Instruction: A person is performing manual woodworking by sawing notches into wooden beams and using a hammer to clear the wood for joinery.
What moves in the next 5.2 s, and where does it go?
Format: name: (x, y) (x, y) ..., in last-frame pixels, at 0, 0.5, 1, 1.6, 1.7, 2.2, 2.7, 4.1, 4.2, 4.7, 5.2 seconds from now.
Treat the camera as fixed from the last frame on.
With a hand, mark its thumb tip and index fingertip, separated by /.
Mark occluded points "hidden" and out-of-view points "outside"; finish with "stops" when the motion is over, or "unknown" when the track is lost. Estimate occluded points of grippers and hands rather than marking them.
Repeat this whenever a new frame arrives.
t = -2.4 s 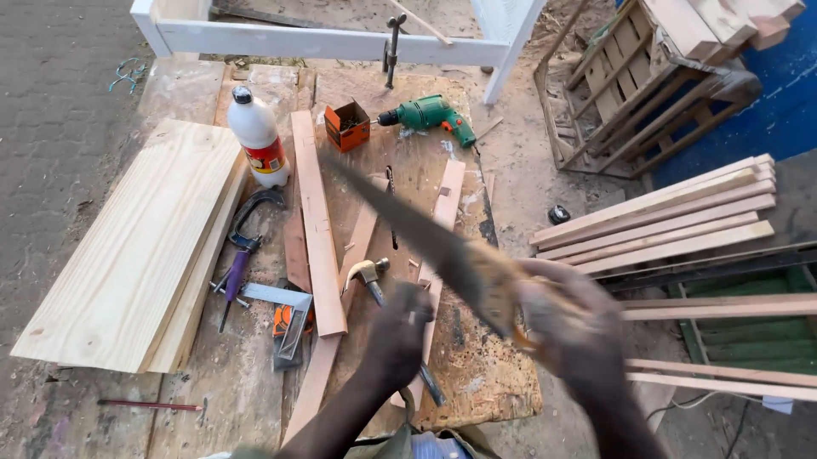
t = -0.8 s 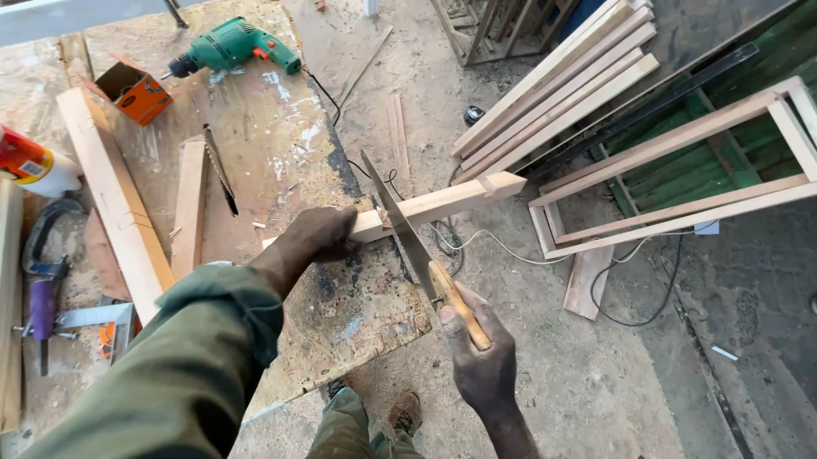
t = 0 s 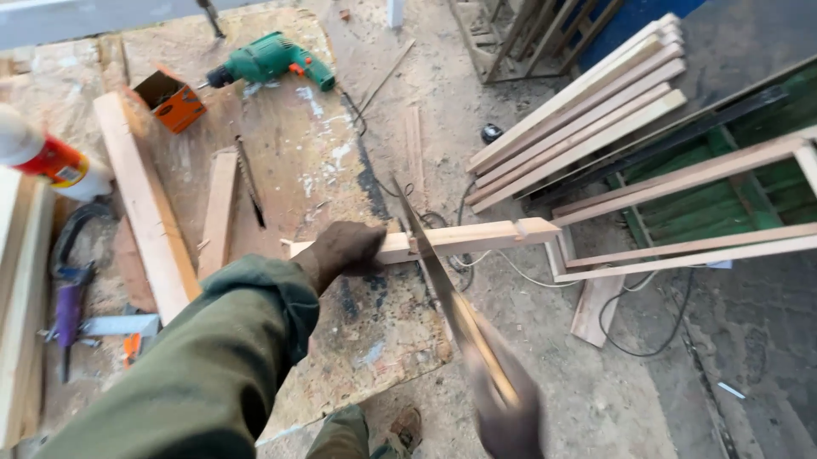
hand saw with wooden handle: (447, 293) (426, 213) (432, 243) (440, 238) (433, 252) (428, 231) (423, 267) (443, 301) (430, 286) (423, 198) (406, 245)
notched wooden beam with angled end: (428, 242) (433, 228) (412, 224) (434, 223) (434, 224) (436, 222) (428, 219) (430, 224) (431, 217) (424, 214) (404, 191)
left hand: (384, 267)/(379, 240) (382, 263)/(377, 237) (385, 249)/(371, 227) (381, 249)/(371, 229) (384, 249)/(372, 228) (389, 248)/(375, 228) (384, 245)/(369, 226) (383, 246)/(374, 227) (384, 243)/(373, 225) (379, 237)/(371, 224) (378, 230)/(364, 219)
right hand: (476, 350)/(480, 322) (433, 258)/(442, 233) (454, 280)/(464, 258) (460, 300)/(468, 272) (448, 306)/(456, 277) (425, 273)/(431, 247) (448, 263)/(454, 238) (436, 275)/(435, 248) (427, 283)/(427, 258) (449, 254)/(457, 228) (412, 315)/(424, 286)

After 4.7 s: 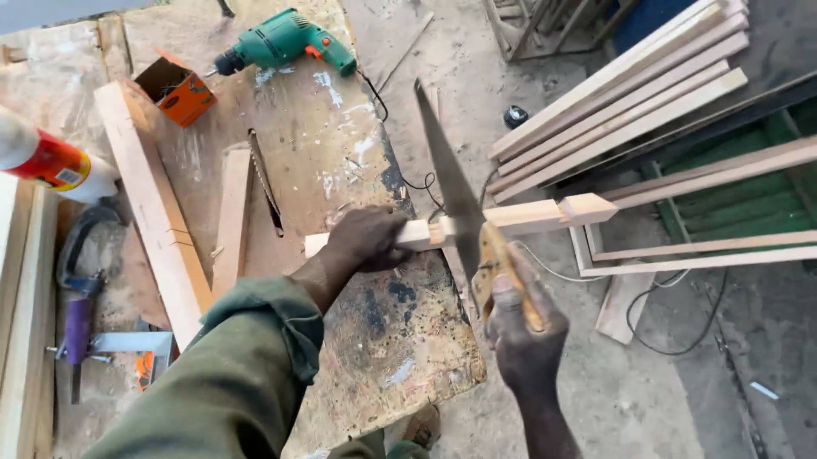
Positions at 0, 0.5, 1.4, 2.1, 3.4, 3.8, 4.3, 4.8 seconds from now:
hand saw with wooden handle: (468, 219) (448, 273) (591, 384) (584, 204) (461, 291) (519, 310) (514, 280) (490, 281)
notched wooden beam with angled end: (460, 227) (438, 202) (383, 321) (395, 315) (225, 360) (302, 236) (324, 226) (327, 219)
left hand: (410, 253)/(400, 237) (408, 245)/(392, 232) (353, 327)/(355, 328) (384, 361)/(362, 328) (184, 405)/(169, 381) (284, 253)/(271, 227) (422, 234)/(413, 208) (417, 233)/(411, 207)
right hand: (501, 287)/(508, 255) (456, 356)/(470, 323) outside (652, 295)/(658, 241) (528, 406)/(543, 338) (559, 411)/(566, 359) (552, 363)/(543, 324) (501, 361)/(498, 321)

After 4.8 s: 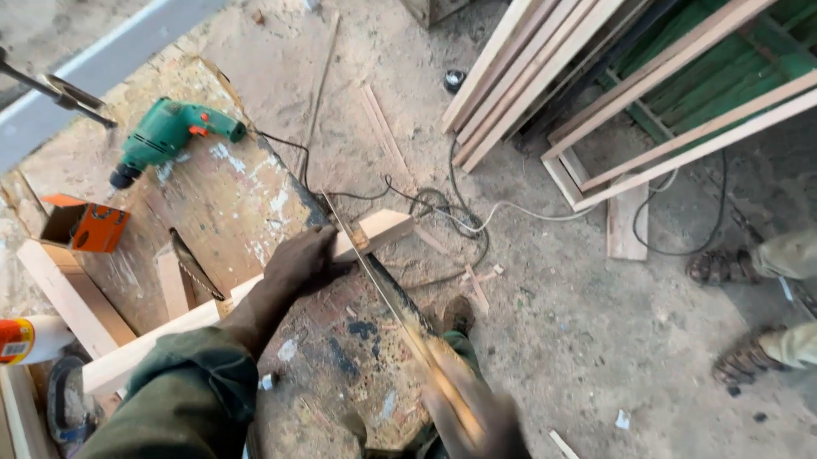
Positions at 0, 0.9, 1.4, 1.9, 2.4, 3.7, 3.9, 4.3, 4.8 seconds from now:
hand saw with wooden handle: (402, 321) (405, 310) (365, 239) (331, 244) (343, 263) (382, 282) (378, 278) (363, 256) (353, 237)
left hand: (352, 271)/(339, 247) (352, 273)/(333, 251) (346, 271)/(329, 248) (347, 265)/(328, 250) (323, 258)/(326, 242) (339, 266)/(313, 255) (337, 267)/(310, 257) (339, 266)/(314, 256) (321, 274)/(311, 254)
right hand: (432, 402)/(421, 360) (420, 359)/(424, 325) (379, 292)/(385, 261) (347, 316)/(348, 287) (351, 345)/(353, 320) (423, 348)/(424, 316) (424, 346)/(426, 314) (388, 313)/(391, 279) (389, 277)/(393, 254)

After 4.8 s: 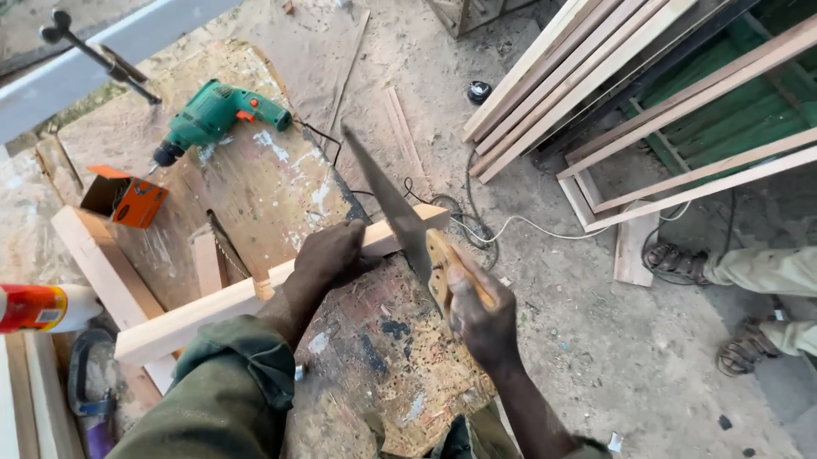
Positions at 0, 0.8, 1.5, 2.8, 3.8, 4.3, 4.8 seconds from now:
hand saw with wooden handle: (415, 236) (371, 175) (542, 232) (235, 285) stops
notched wooden beam with angled end: (286, 277) (286, 283) (275, 362) outside stops
wooden beam with saw cuts: (112, 287) (112, 287) (112, 287) (117, 361) outside (341, 407) (350, 401)
claw hammer: (299, 372) (299, 372) (299, 372) (299, 372) (310, 416) (515, 321) (613, 383)
left hand: (371, 270)/(362, 249) (372, 275)/(365, 248) (341, 338)/(336, 330) (145, 371)/(100, 383) outside (344, 444)/(319, 408) (304, 398)/(303, 381)
right hand: (461, 278)/(459, 256) (402, 210)/(406, 194) (583, 288)/(622, 342) (258, 372)/(267, 361) outside (447, 366)/(453, 396) (581, 414)/(593, 441)

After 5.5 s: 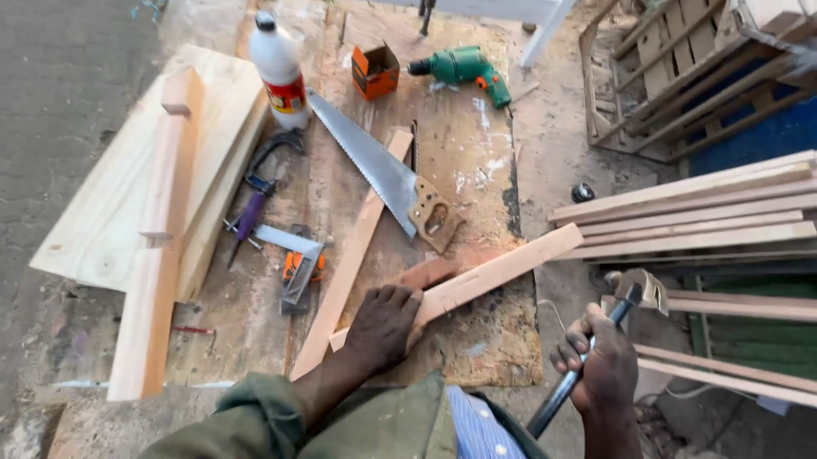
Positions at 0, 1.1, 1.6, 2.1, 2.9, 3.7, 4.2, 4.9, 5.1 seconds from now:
wooden beam with saw cuts: (457, 291) (500, 287) stops
claw hammer: (600, 338) (626, 368) (581, 369) (571, 383) (557, 376) (538, 301) (491, 273) (561, 338) (549, 313)
purple-handled chisel: (246, 223) (251, 194) (440, 260) (438, 259) (438, 254) (449, 264) (441, 261) (429, 257) (433, 260)
left hand: (427, 326)/(420, 293) (274, 212)/(240, 199) (458, 269)/(453, 250) (470, 280)/(453, 267) (466, 267)/(453, 267) (470, 282)/(455, 274) (482, 281)/(468, 278) (457, 273)/(441, 271) (457, 277)/(441, 274)
right hand: (589, 305)/(590, 333) (613, 328)/(614, 360) (570, 333)/(566, 364) (557, 350)/(555, 379) (564, 338)/(540, 362) (554, 304)/(532, 329) (493, 288)/(485, 305) (571, 312)/(546, 350) (557, 288)/(535, 330)

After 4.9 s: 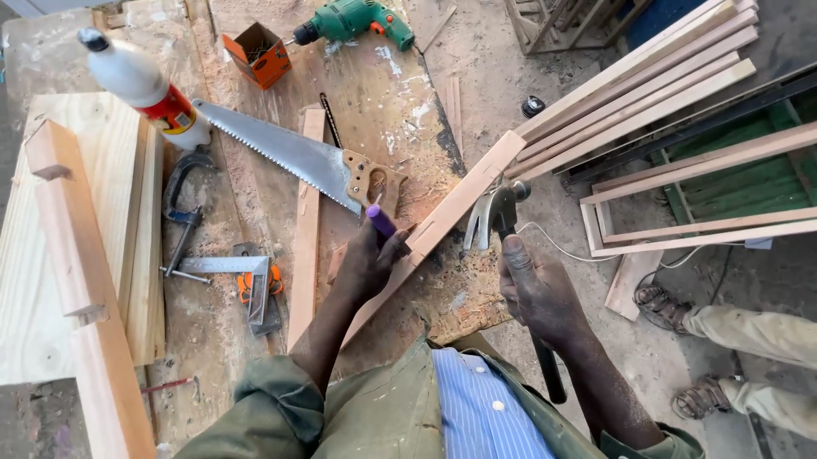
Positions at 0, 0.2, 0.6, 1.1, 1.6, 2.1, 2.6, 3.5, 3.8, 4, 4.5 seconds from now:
wooden beam with saw cuts: (428, 236) (428, 236) (428, 236) (428, 236) (469, 185) (425, 266) (416, 267) stops
claw hammer: (514, 261) (491, 243) (453, 177) (468, 234) (574, 295) (570, 287) (566, 277) (565, 274) (551, 214) (610, 134) (532, 209)
purple-handled chisel: (383, 224) (385, 227) (389, 229) (436, 214) (476, 202) (416, 255) (447, 197) (451, 191) (458, 196) (458, 201) (461, 191)
short reddish wood offcut: (337, 264) (337, 264) (337, 264) (337, 264) (390, 231) (327, 277) (343, 267) stops
left hand: (404, 233)/(390, 235) (404, 237)/(389, 239) (407, 239)/(390, 241) (442, 242)/(424, 212) (477, 207)/(455, 211) (427, 259)/(407, 254) (460, 209)/(459, 201) (461, 210)/(453, 202) (469, 215)/(460, 205) (464, 219)/(464, 200) (489, 196)/(484, 182)
right hand: (513, 234)/(502, 279) (488, 216)/(482, 264) (463, 186)/(447, 231) (462, 217)/(461, 263) (572, 270)/(556, 305) (566, 265)/(553, 302) (565, 250)/(548, 286) (565, 242)/(544, 279) (559, 206)/(537, 244) (582, 172)/(571, 191) (533, 189)/(524, 242)

